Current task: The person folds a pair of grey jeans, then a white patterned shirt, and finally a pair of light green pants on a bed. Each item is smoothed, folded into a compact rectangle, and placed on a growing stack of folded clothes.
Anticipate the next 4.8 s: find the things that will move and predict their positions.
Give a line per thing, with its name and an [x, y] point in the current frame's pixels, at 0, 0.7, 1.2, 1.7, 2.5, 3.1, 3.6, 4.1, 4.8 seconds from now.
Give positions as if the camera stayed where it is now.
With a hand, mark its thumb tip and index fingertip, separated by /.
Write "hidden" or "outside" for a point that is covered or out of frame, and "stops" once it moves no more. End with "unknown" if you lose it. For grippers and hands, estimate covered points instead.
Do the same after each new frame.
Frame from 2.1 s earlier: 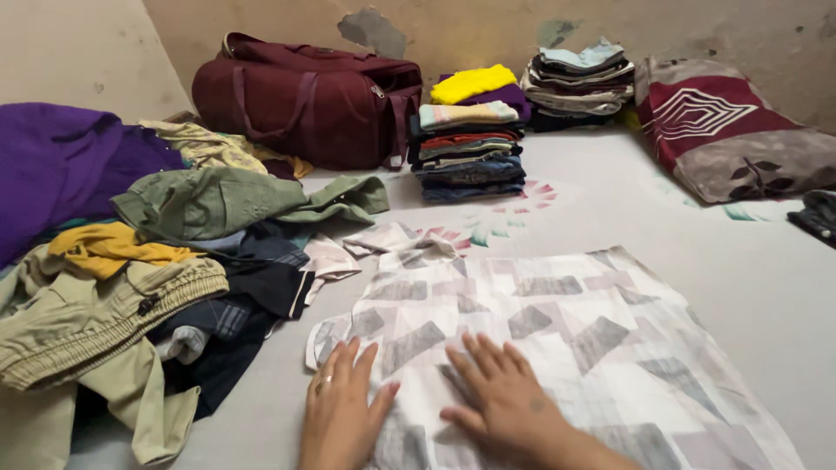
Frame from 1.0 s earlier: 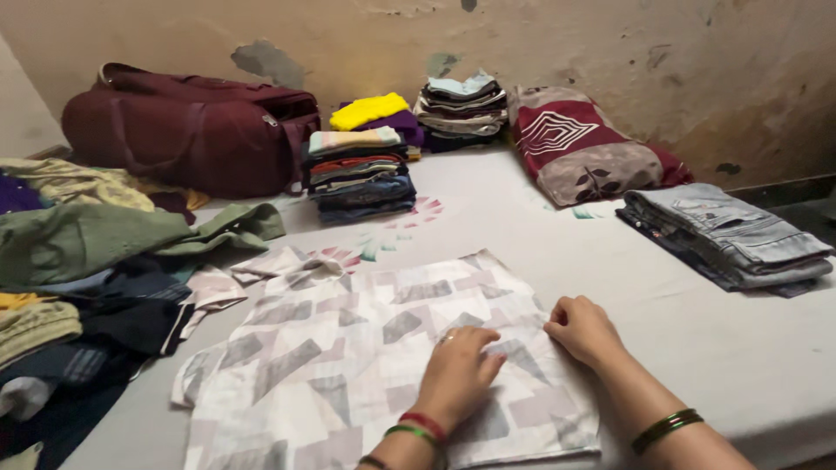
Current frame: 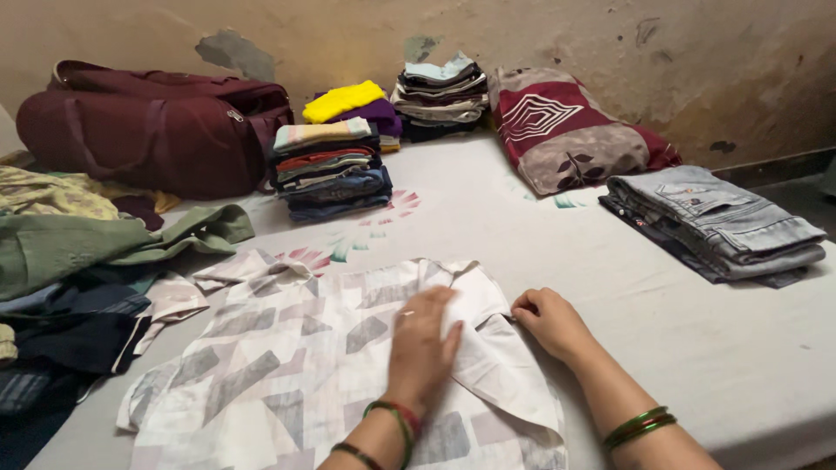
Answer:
white patterned shirt: [346, 372] [349, 364] [345, 354] [349, 352] [337, 344] [337, 337] [336, 340] [346, 356] [346, 356]
left hand: [461, 326]/[453, 292] [467, 301]/[463, 303] [492, 318]/[491, 314] [475, 300]/[477, 292] [446, 243]/[442, 240] [446, 249]/[444, 236] [480, 271]/[476, 266] [466, 284]/[472, 268] [552, 441]/[518, 357]
right hand: [515, 312]/[514, 310] [489, 335]/[482, 313] [501, 304]/[505, 301] [499, 298]/[498, 296] [498, 287]/[497, 292] [496, 287]/[496, 291] [508, 286]/[501, 285] [530, 276]/[522, 275] [558, 389]/[556, 373]

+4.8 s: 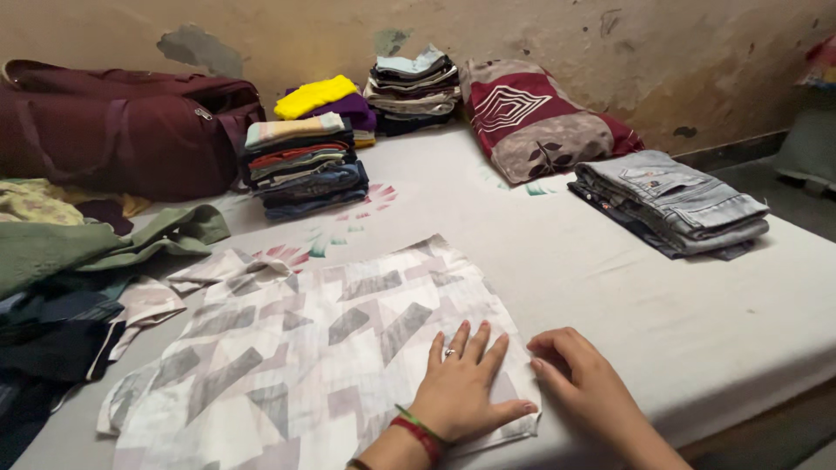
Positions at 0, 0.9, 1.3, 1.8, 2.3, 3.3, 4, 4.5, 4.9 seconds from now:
white patterned shirt: [333, 359] [333, 359] [333, 359] [333, 359] [333, 359] [333, 359] [333, 359] [336, 354] [328, 338]
left hand: [533, 411]/[499, 335] [366, 351]/[346, 323] [277, 372]/[248, 340] [280, 322]/[263, 298] [259, 316]/[239, 295] [219, 443]/[185, 395] outside/[304, 439] outside/[270, 459] [271, 376]/[265, 366]
right hand: [537, 363]/[535, 348] [470, 358]/[496, 300] [325, 371]/[337, 325] [400, 288]/[410, 253] [381, 279]/[393, 250] [454, 360]/[476, 312] [497, 438]/[481, 386] [521, 397]/[503, 378] [483, 313]/[482, 303]

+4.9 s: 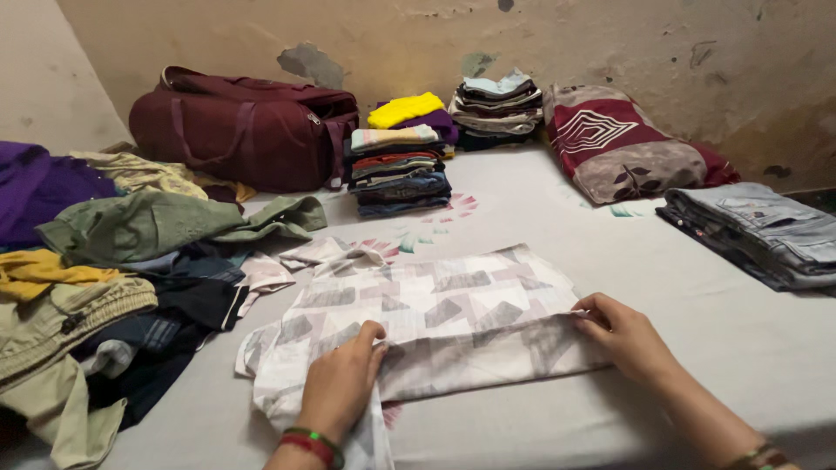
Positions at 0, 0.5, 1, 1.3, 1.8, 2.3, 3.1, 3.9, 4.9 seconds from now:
white patterned shirt: [421, 326] [423, 324] [418, 327] [431, 312] [439, 314] [456, 308] [454, 315] stops
left hand: [384, 348]/[377, 339] [392, 337]/[385, 333] [368, 358]/[356, 350] [346, 415]/[330, 417] [352, 402]/[343, 391] [306, 374]/[287, 348] [300, 351]/[296, 345] [312, 357]/[304, 335] [308, 356]/[305, 325]
right hand: [578, 322]/[576, 312] [567, 313]/[571, 304] [556, 317]/[560, 296] [403, 432]/[417, 416] [364, 428]/[381, 369] [383, 285]/[382, 295] [403, 326]/[408, 324] [406, 332]/[408, 327] [404, 333]/[407, 327]

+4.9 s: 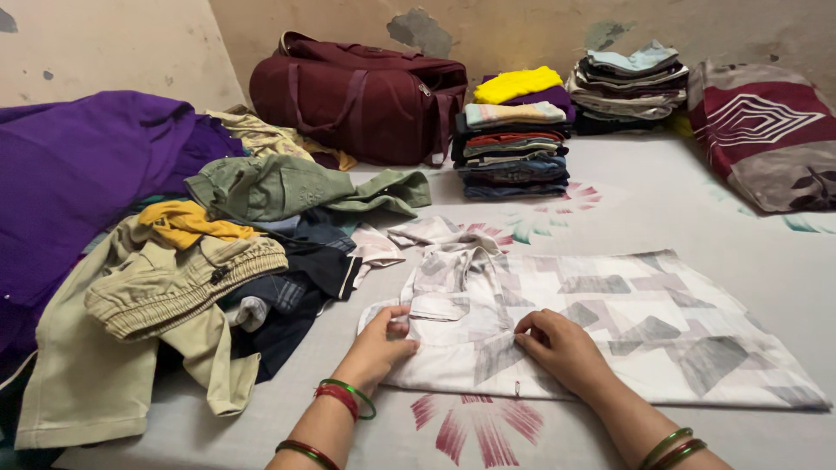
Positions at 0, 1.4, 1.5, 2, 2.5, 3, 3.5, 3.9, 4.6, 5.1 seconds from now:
left hand: [415, 347]/[411, 313] [512, 364]/[506, 325] [512, 362]/[504, 319] [517, 368]/[498, 328] [515, 365]/[499, 318] [511, 366]/[487, 364] [459, 353]/[469, 340] [465, 369]/[462, 361] [540, 363]/[517, 317] [442, 355]/[428, 313]
right hand: [519, 340]/[521, 333] [605, 328]/[619, 304] [537, 312]/[535, 290] [448, 293]/[446, 289] [585, 235]/[586, 213] [743, 355]/[718, 341] [711, 365]/[706, 342] [732, 371]/[711, 346] [688, 369]/[705, 337] [689, 362]/[706, 332]

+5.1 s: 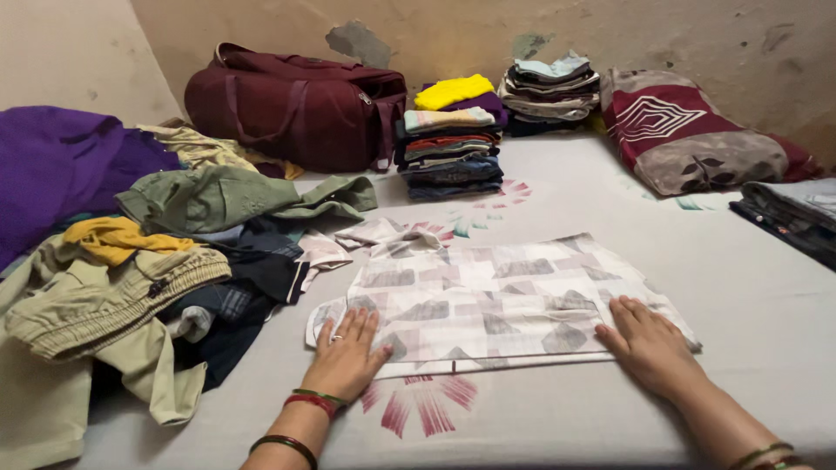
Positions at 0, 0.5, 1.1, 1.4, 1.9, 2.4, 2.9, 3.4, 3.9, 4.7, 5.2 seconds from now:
white patterned shirt: [494, 305] [494, 305] [489, 302] [483, 294] [490, 287] [494, 300] [496, 305] [496, 308] [486, 310] [468, 317] [473, 304]
left hand: [387, 348]/[372, 310] [420, 348]/[416, 320] [451, 273]/[450, 269] [445, 253]/[446, 250] [445, 250]/[440, 244] [449, 300]/[446, 292] [446, 310]/[445, 303] [448, 311]/[449, 304] [390, 287]/[385, 280] [382, 288]/[377, 283] [370, 290]/[371, 278]
right hand: [603, 330]/[617, 302] [679, 290]/[663, 285] [577, 251]/[570, 246] [581, 241]/[569, 229] [579, 235]/[577, 234] [616, 287]/[609, 282] [623, 295]/[607, 294] [626, 296]/[614, 297] [568, 269]/[559, 266] [389, 249]/[395, 240] [407, 254]/[406, 266]

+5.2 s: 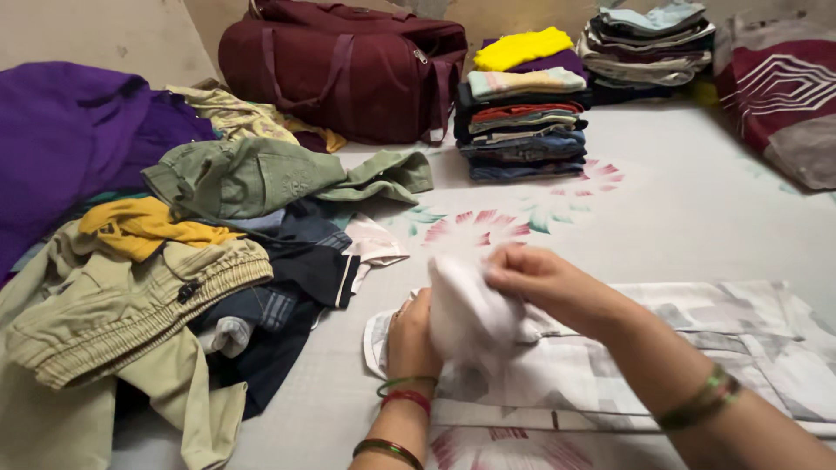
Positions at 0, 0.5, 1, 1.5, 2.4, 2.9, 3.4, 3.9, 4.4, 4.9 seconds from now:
white patterned shirt: [594, 359] [609, 363] [608, 367] [602, 358] [609, 356] [609, 356] [634, 387] [636, 393] [641, 396] [643, 411]
left hand: [434, 307]/[434, 291] [455, 304]/[426, 282] [428, 325]/[412, 289] [439, 305]/[435, 285] [511, 335]/[476, 291] [478, 335]/[456, 298] outside/[534, 465] outside outside outside
right hand: [493, 274]/[488, 287] [565, 305]/[560, 308] [552, 324]/[548, 319] [545, 336]/[544, 329] [687, 316]/[734, 293] [704, 310]/[726, 280] outside outside [561, 441]/[531, 410] outside/[546, 456]

